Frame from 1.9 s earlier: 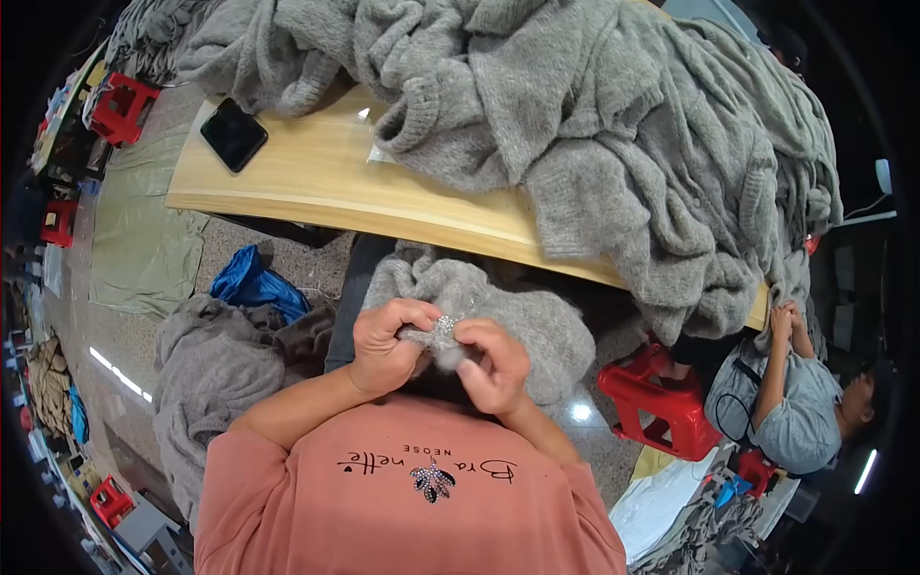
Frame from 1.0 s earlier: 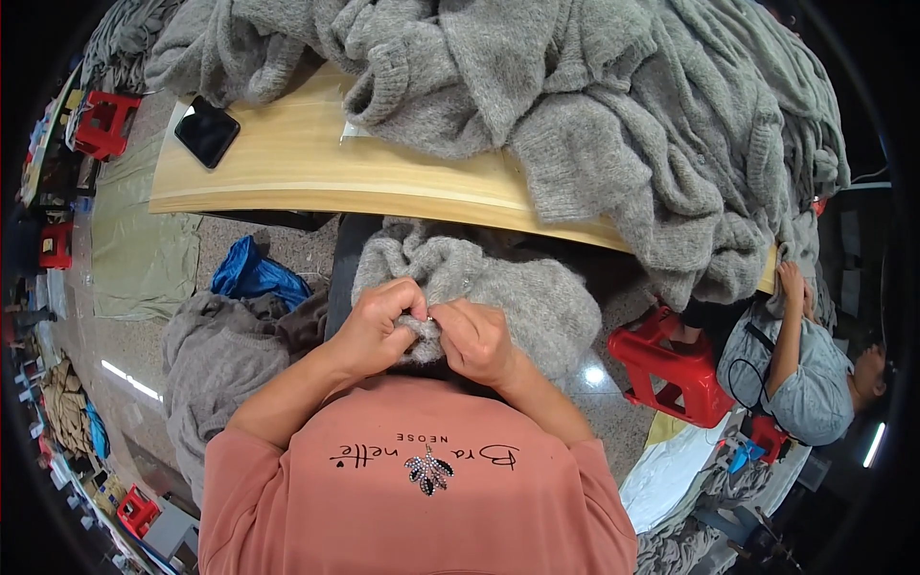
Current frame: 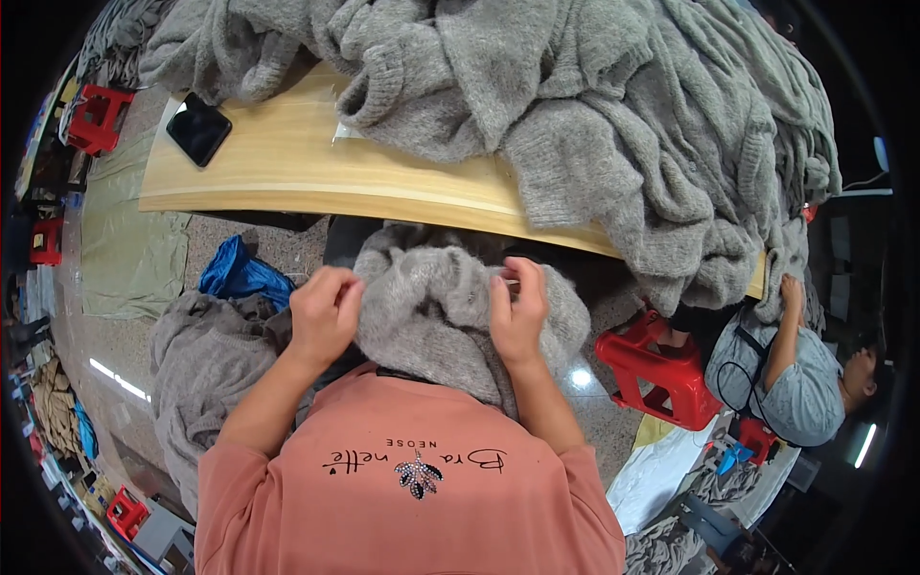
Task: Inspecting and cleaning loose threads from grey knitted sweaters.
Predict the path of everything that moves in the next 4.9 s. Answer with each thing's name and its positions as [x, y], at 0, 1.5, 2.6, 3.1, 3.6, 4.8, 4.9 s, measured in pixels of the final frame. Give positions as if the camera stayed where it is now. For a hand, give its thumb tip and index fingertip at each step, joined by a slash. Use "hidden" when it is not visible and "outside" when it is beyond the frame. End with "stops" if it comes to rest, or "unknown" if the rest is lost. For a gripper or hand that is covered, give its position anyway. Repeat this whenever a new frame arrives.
left hand: [358, 287]/[354, 283] [373, 303]/[366, 277] [388, 331]/[388, 325] [413, 334]/[411, 336] [405, 295]/[402, 306] [437, 321]/[441, 326] [439, 322]/[441, 326]
right hand: [499, 275]/[509, 265] [468, 341]/[464, 311] [429, 350]/[433, 313] [425, 323]/[427, 320] [445, 337]/[452, 318] [445, 355]/[428, 350] [447, 348]/[431, 336]

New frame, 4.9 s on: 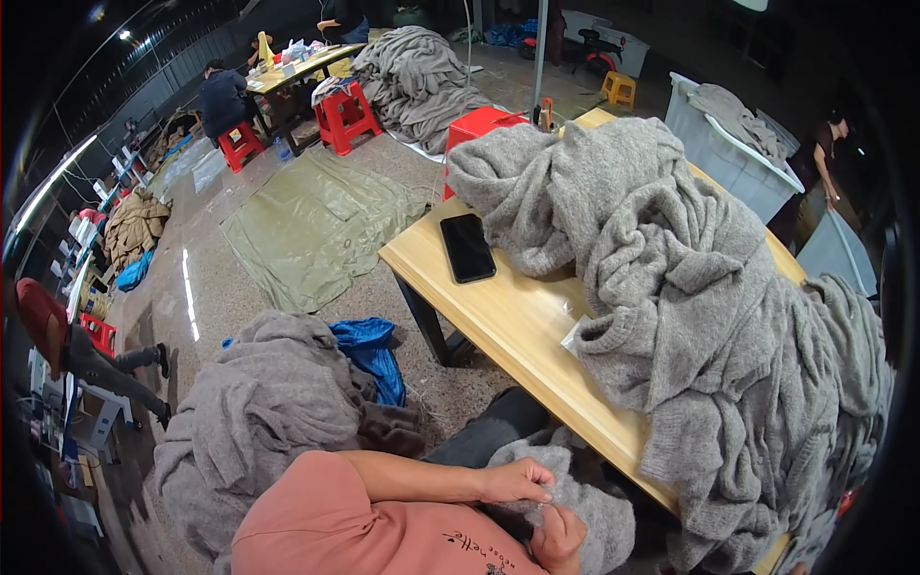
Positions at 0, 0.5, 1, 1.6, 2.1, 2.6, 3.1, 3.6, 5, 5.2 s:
grey knitted sweater: [575, 500] [578, 501] [573, 496] [565, 495] [574, 492] [580, 492] [542, 509] [174, 350] hidden hidden
grey knitted sweater: [654, 313] [654, 313] [654, 313] [654, 313] [654, 313] [654, 313] [654, 313] [654, 313] [630, 426] [631, 452]
left hand: [549, 500]/[547, 503] [547, 499]/[554, 493] [541, 497]/[547, 491] [519, 484]/[535, 485] [534, 480]/[540, 477] [527, 492]/[530, 489] [511, 484]/[509, 475] unknown
right hand: [546, 517]/[546, 504] [551, 509]/[552, 500] [556, 506]/[559, 487] [538, 510]/[543, 493] [542, 497]/[550, 487] [544, 505]/[552, 491] [517, 539]/[514, 520] [521, 513]/[521, 498] [599, 501]/[587, 474] [597, 527]/[637, 504]

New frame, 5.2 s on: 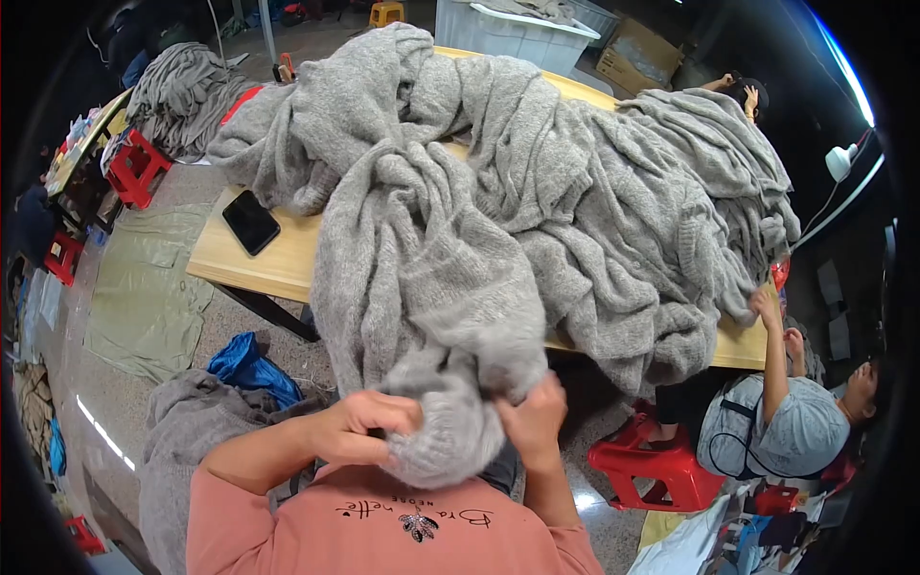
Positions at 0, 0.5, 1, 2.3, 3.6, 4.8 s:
grey knitted sweater: [428, 309] [421, 334] [416, 402] [425, 401] [505, 408] [508, 401]
left hand: [402, 456]/[409, 451] [312, 523]/[314, 513] [253, 320]/[260, 302] [355, 405]/[338, 410] [343, 364]/[343, 356] [378, 359]/[387, 358]
right hand: [497, 402]/[521, 361] [382, 412]/[401, 395] [507, 449]/[533, 443] [447, 395]/[447, 372] [451, 480]/[435, 460] [414, 407]/[419, 396]

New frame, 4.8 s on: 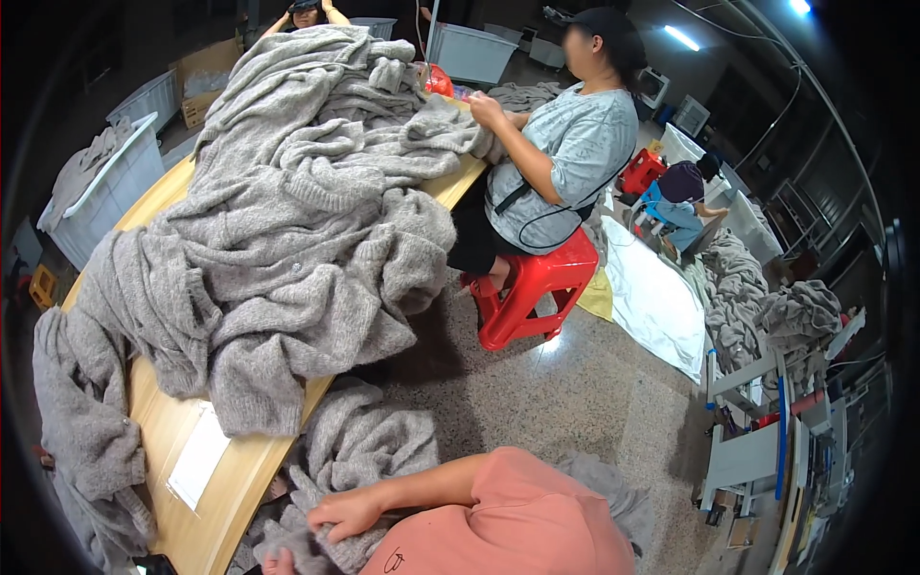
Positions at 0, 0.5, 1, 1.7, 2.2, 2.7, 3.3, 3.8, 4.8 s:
grey knitted sweater: [352, 467] [352, 468] [348, 467] [350, 470] [351, 471] [349, 472] [347, 469] [311, 516] [323, 511]
left hand: [284, 547]/[286, 539] [286, 547]/[281, 533] [303, 545]/[306, 537] [316, 555]/[310, 550] [314, 558]/[314, 554] [311, 553]/[311, 549] [298, 546]/[292, 534] [314, 534]/[310, 535] [274, 552]/[275, 546]
right hand: [334, 540]/[326, 530] [347, 541]/[334, 535] [321, 552]/[322, 545] [324, 544]/[323, 541] [331, 549]/[326, 539] [331, 545]/[331, 533] [303, 528]/[304, 522] [317, 512]/[291, 503] [345, 486]/[336, 480]

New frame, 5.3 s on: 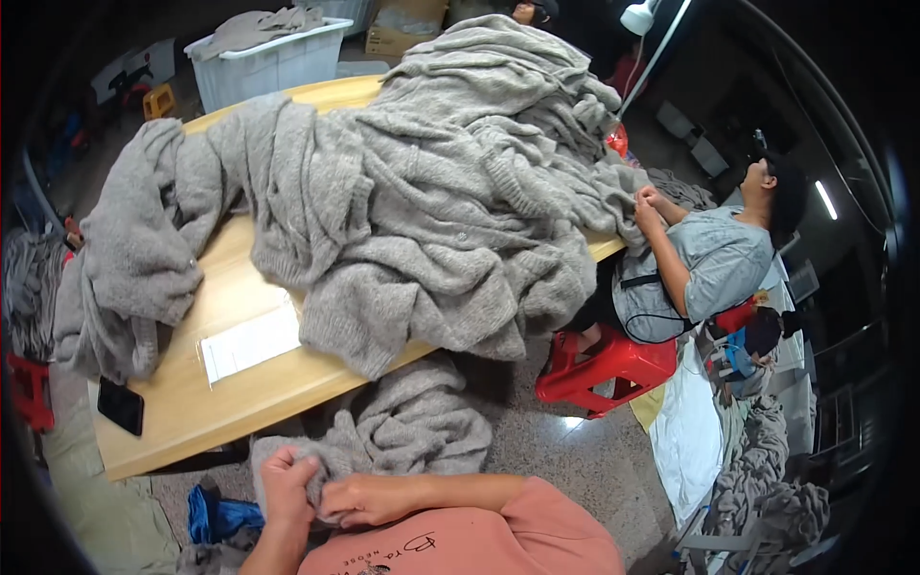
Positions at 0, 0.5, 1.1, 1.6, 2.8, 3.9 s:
left hand: [312, 460]/[310, 455] [335, 468]/[331, 468] [344, 485]/[346, 481] [329, 473]/[331, 470] [323, 477]/[326, 476] [322, 476]/[321, 474]
right hand: [347, 527]/[334, 518] [360, 509]/[354, 503] [356, 498]/[354, 495] [348, 485]/[348, 481] [343, 478]/[344, 473] [328, 467]/[333, 465]

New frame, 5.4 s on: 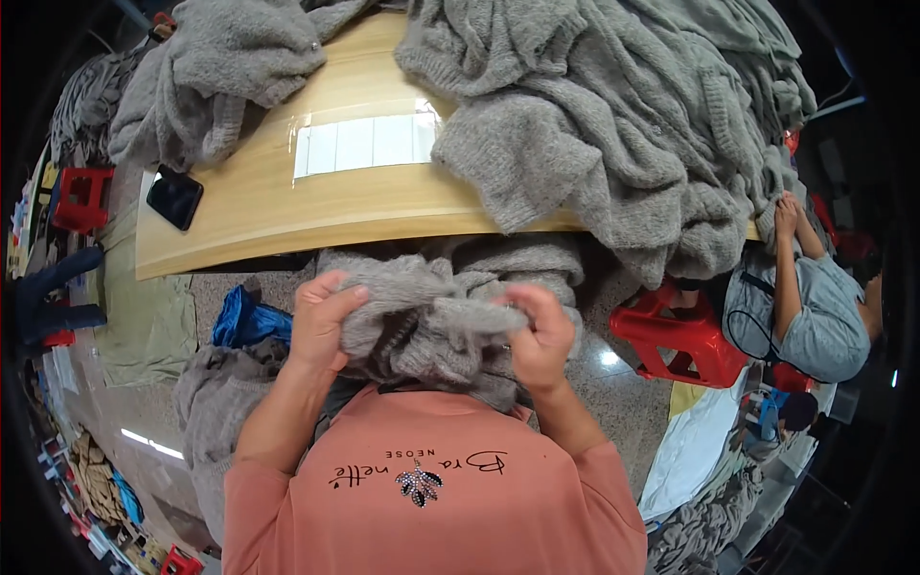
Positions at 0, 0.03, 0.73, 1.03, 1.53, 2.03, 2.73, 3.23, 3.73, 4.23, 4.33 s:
grey knitted sweater: [446, 316] [443, 317] [440, 297] [440, 298] [466, 281] [486, 279] [499, 278] [481, 290] [481, 295] [513, 308] [521, 311]
left hand: [363, 289]/[368, 280] [368, 291]/[373, 283] [427, 333]/[430, 326] [418, 335]/[425, 323] [434, 321]/[449, 312] [456, 293]/[459, 281] [447, 304]/[443, 305] [421, 266]/[427, 261] [389, 259]/[397, 254] [386, 275]/[393, 270] [405, 292]/[399, 295]
right hand: [503, 322]/[498, 300] [506, 325]/[503, 302] [453, 337]/[439, 329] [456, 334]/[438, 320] [483, 328]/[472, 316] [520, 285]/[514, 266] [472, 295]/[476, 292] [511, 300]/[509, 282] [521, 313]/[514, 278] [447, 348]/[449, 344] [432, 357]/[442, 356]

